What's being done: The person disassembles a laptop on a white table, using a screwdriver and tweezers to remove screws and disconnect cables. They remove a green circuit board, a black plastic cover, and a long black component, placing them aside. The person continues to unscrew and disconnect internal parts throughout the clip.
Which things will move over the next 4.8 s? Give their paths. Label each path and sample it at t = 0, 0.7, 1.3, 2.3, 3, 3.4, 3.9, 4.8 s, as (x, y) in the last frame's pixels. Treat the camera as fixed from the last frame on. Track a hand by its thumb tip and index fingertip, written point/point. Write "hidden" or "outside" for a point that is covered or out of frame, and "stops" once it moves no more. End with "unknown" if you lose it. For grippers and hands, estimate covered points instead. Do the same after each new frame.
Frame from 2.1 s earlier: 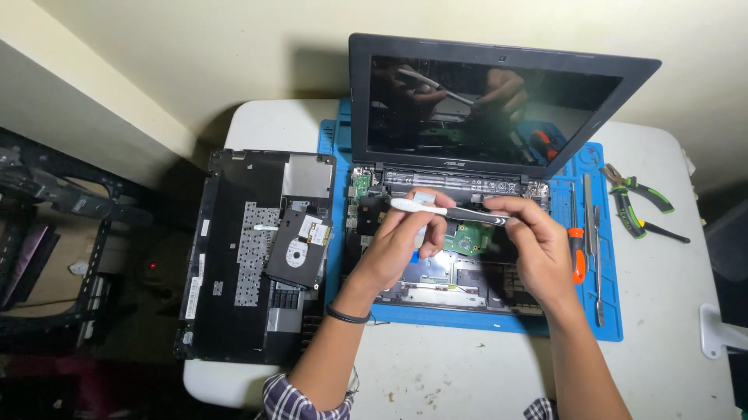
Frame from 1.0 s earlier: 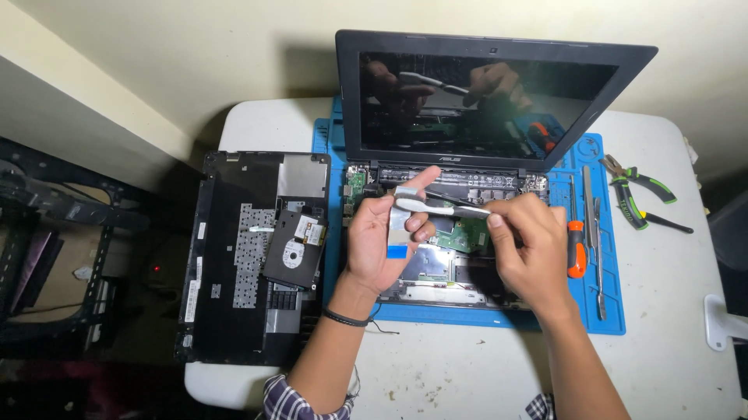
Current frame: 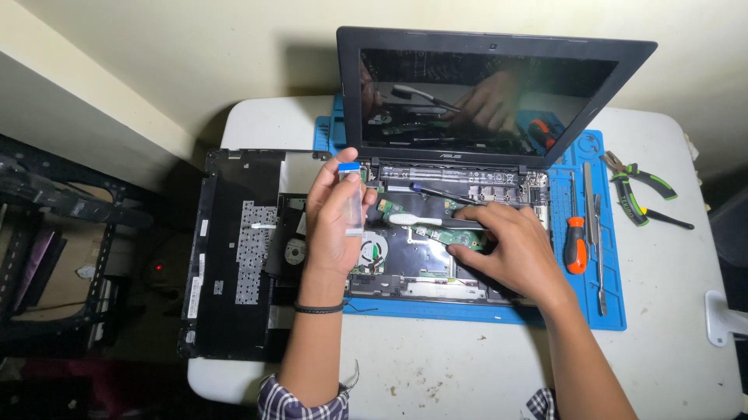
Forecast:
white and grey toothbrush: (442, 222) (475, 192) (503, 199) (484, 173) (268, 229) (263, 245) (327, 223) (403, 210)
white ribbon cable with blue tab: (352, 201) (427, 215) (412, 212) (427, 184) (289, 238) (293, 239) (300, 241) (300, 241)
green L-shaped circuit board: (438, 231) (443, 205) (445, 211) (412, 208) (281, 257) (274, 260) (288, 259) (288, 259)
left hand: (358, 180)/(353, 151) (429, 195)/(427, 186) (410, 185)/(403, 179) (438, 215)/(443, 220) (479, 243)/(471, 243) (474, 236)/(466, 240) (471, 235)/(460, 240) (383, 183)/(409, 207)
right hand: (451, 252)/(455, 218) (459, 225)/(440, 221) (471, 224)/(461, 234) (452, 198)/(449, 198) (322, 251)/(306, 236) (325, 255)/(306, 233) (350, 241)/(356, 231) (505, 200)/(488, 192)

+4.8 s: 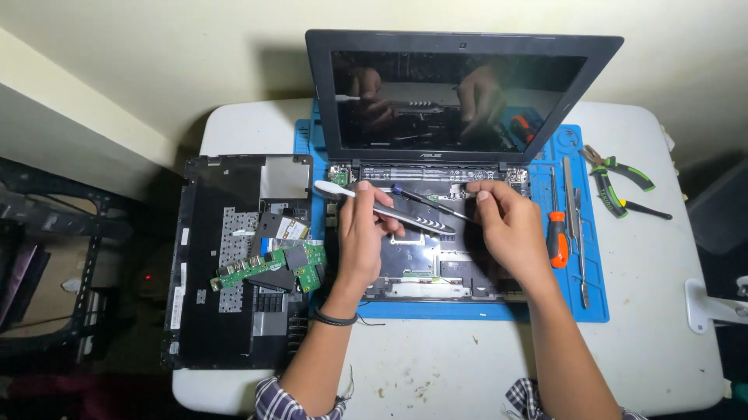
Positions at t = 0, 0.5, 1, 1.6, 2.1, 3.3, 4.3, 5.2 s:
white and grey toothbrush: (383, 210) (386, 213) (390, 214) (393, 215) (395, 220) (373, 225) (376, 220) (392, 194)
long black laptop battery: (430, 174) (430, 174) (430, 174) (430, 174) (428, 171) (467, 182) (453, 164) (306, 221)
left hand: (362, 184)/(389, 207) (375, 189)/(396, 189) (377, 190)/(399, 187) (384, 194)/(400, 211) (385, 196)/(400, 216) (383, 188)/(382, 196) (413, 215)/(412, 198) (370, 181)/(392, 162)
right hand: (485, 197)/(468, 189) (461, 197)/(447, 192) (473, 198)/(453, 187) (474, 200)/(453, 185) (465, 197)/(453, 181) (490, 183)/(504, 177) (419, 226)/(439, 189) (345, 253)/(319, 223)

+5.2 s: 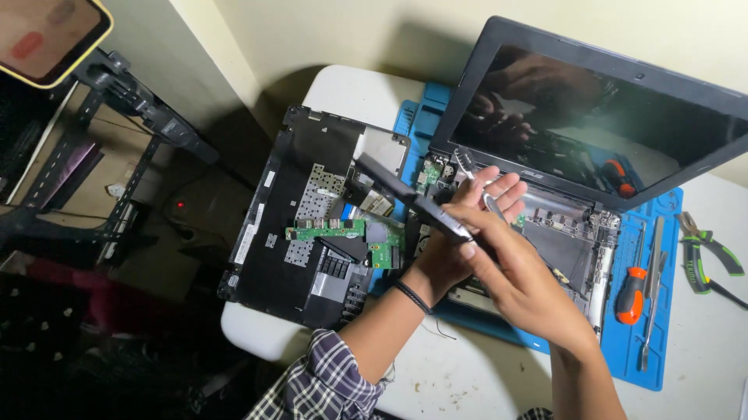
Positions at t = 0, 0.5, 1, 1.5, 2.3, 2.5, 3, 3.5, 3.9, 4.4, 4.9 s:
white and grey toothbrush: (487, 201) (493, 212) (493, 211) (501, 216) (507, 218) (495, 182) (522, 224) (516, 225) (515, 222) (496, 187) (500, 206)
long black laptop battery: (418, 203) (378, 190) (369, 176) (354, 181) (354, 185) (354, 185) (354, 185) (358, 188) (344, 184) stops
small black plastic clip: hidden hidden hidden hidden hidden hidden (551, 217) hidden hidden hidden (603, 220)
left hand: (471, 182)/(495, 170) (451, 189)/(492, 163) (463, 179)/(485, 158) (471, 178)/(492, 165) (459, 181)/(487, 164) (490, 196)/(512, 178) (516, 206)/(531, 191) (497, 189)/(508, 175) (498, 186)/(506, 174) (502, 204)/(508, 185) (486, 186)/(494, 169)
right hand: (463, 246)/(443, 209) (423, 237)/(382, 198) (407, 217)/(378, 187) (394, 213)/(364, 182) (425, 219)/(396, 184) (506, 222)/(483, 201) (569, 227)/(557, 217) (405, 221)/(408, 194) (391, 219)/(393, 184) (509, 219)/(496, 202) (618, 243)/(605, 227)

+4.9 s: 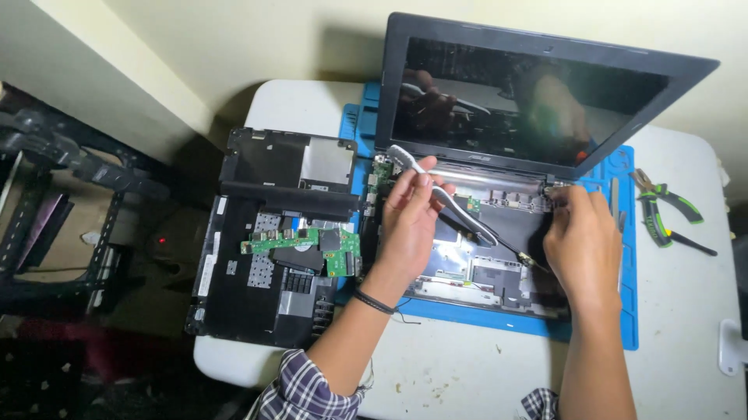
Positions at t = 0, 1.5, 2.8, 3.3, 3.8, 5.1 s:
white and grey toothbrush: (444, 196) (465, 206) (466, 207) (500, 205) (518, 213) (505, 196)
small black plastic clip: (552, 192) (529, 198) (529, 199) hidden hidden hidden
left hand: (426, 180)/(434, 161) (446, 189)/(452, 171) (447, 190)/(450, 174) (460, 196)/(460, 186) (488, 219)/(488, 205) (471, 247)/(466, 250)
right hand: (568, 213)/(555, 199) (529, 205)/(527, 195) (523, 206)/(525, 191) (542, 226)/(535, 206) (541, 224)/(544, 206) (407, 194)/(416, 182)

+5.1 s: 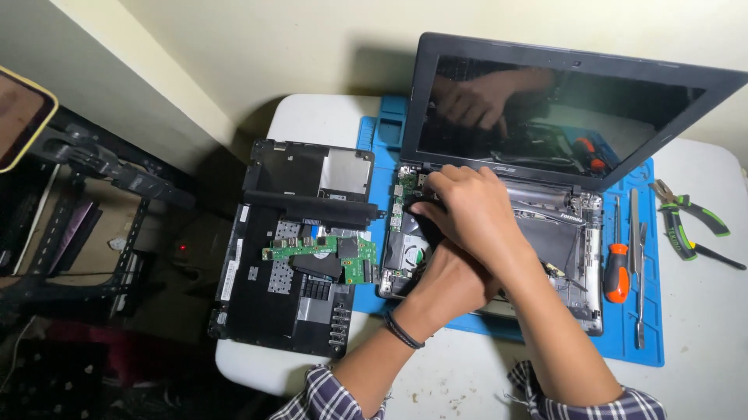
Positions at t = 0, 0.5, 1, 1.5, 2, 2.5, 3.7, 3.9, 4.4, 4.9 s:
black screwdriver with blue cap: (543, 265) (543, 265) (543, 265) (543, 265) (515, 241) (536, 226) (538, 242) stops
thin black plastic cover sheet: (425, 226) (425, 226) (425, 226) (425, 226) (425, 226) (472, 236) (516, 169) (406, 203) (324, 238) (320, 237)
left hand: (488, 259)/(483, 263) (468, 256)/(462, 261) (483, 264)/(477, 272) (490, 268)/(483, 279) (463, 229)/(469, 202) (468, 233)/(470, 205) (491, 244)/(481, 246) (489, 239)/(483, 226) (375, 248)/(375, 235) (489, 254)/(480, 244)
right hand: (424, 207)/(433, 194) (431, 196)/(433, 193) (430, 192)/(433, 191) (442, 189)/(449, 189) (516, 253)/(522, 242) (539, 237)/(546, 235) (571, 192)/(573, 187) (456, 219)/(460, 214) (371, 241)/(370, 222) (368, 240)/(370, 221)

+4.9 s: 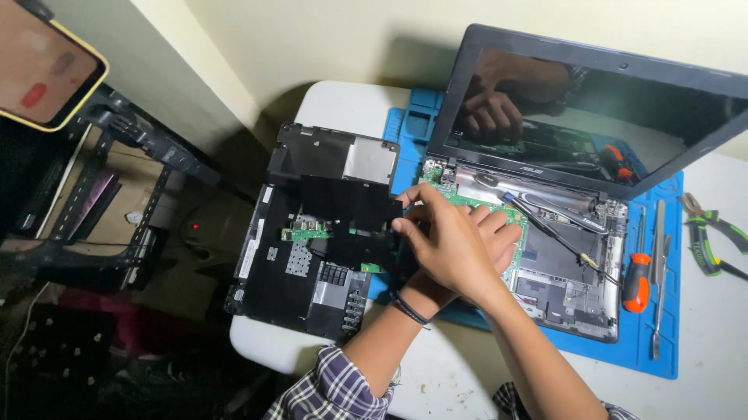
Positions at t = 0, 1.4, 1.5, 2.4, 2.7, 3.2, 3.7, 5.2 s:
black screwdriver with blue cap: (561, 239) (601, 202) (632, 201) (615, 205) (614, 206) (604, 210) (600, 206) (616, 190)
thin black plastic cover sheet: (348, 219) (340, 256) stops
left hand: (512, 253)/(503, 241) (492, 206)/(508, 207) (498, 208)/(513, 206) (511, 226)/(532, 214) (511, 224)/(531, 214) (532, 217)/(551, 202) (603, 214)/(626, 187) (528, 191)/(545, 189)
right hand: (396, 227)/(399, 207) (604, 204)/(603, 197) (629, 207)/(625, 202) (623, 204)/(612, 200) (622, 204)/(611, 200) (615, 205)/(597, 204) (609, 204)/(596, 199) (655, 175)/(636, 151)

